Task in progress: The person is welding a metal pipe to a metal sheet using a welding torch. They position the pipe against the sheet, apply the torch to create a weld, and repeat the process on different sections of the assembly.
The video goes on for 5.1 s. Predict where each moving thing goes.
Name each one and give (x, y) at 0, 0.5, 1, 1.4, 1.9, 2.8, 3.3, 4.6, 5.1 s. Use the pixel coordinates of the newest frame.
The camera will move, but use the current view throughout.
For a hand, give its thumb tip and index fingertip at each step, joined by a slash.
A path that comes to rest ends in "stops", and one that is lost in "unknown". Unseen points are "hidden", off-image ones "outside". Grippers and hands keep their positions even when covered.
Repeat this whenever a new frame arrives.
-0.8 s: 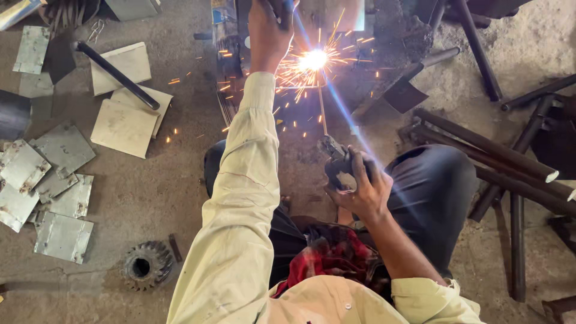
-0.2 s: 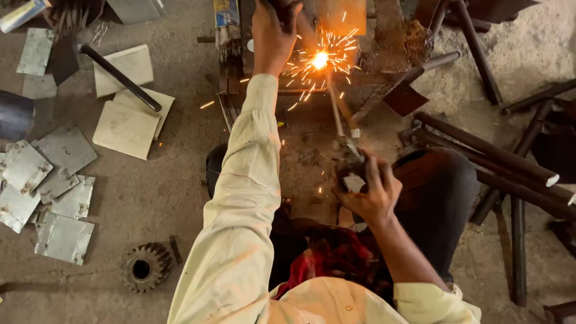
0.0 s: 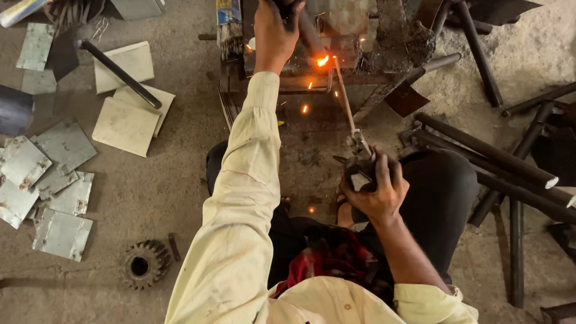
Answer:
welding torch (electrode holder with rod): (362, 162) (348, 161) (350, 160) (377, 161) (429, 149) (438, 141) (440, 145) (432, 148) (422, 152)
dark metal pipe: (305, 30) (307, 28) (304, 25) (307, 29) (253, 2) (163, 18) outside outside outside
grey metal sheet: (346, 18) (346, 18) (346, 18) (346, 18) (346, 18) (346, 18) outside (286, 64) (278, 39)
left hand: (301, 2)/outside (301, 2)/outside (299, 2)/outside (304, 4)/outside (286, 24)/(264, 5) (252, 44)/(219, 29) outside (277, 104)/(253, 118) (255, 61)/(228, 63)
right hand: (348, 167)/(378, 147) (335, 174)/(360, 143) (336, 171)/(364, 141) (356, 167)/(392, 146) (394, 155)/(450, 141) (403, 149)/(451, 133) (403, 153)/(454, 136) (397, 157)/(444, 141) (387, 158)/(439, 135)

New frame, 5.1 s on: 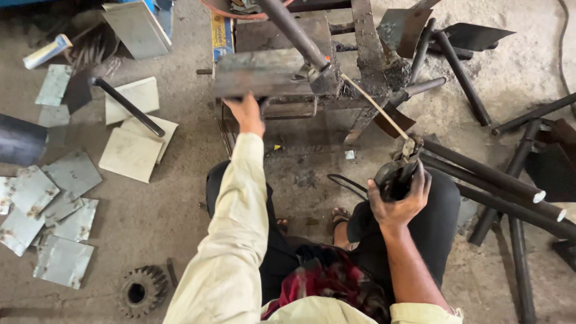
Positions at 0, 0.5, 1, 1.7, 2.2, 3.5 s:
welding torch (electrode holder with rod): (400, 173) (379, 171) (373, 157) (336, 132) (335, 122) (348, 98)
grey metal sheet: (265, 74) (248, 28) (251, 32) (200, 38) (200, 44) (203, 36)
left hand: (249, 92)/(225, 94) (252, 36)/(222, 25) (283, 32)/(254, 9) (257, 53)/(222, 36) (264, 58)/(225, 37) (273, 61)/(229, 38)
right hand: (370, 179)/(415, 157) (354, 180)/(396, 156) (347, 169)/(382, 146) (318, 146)/(331, 111) (321, 122)/(333, 96) (330, 123)/(354, 76)

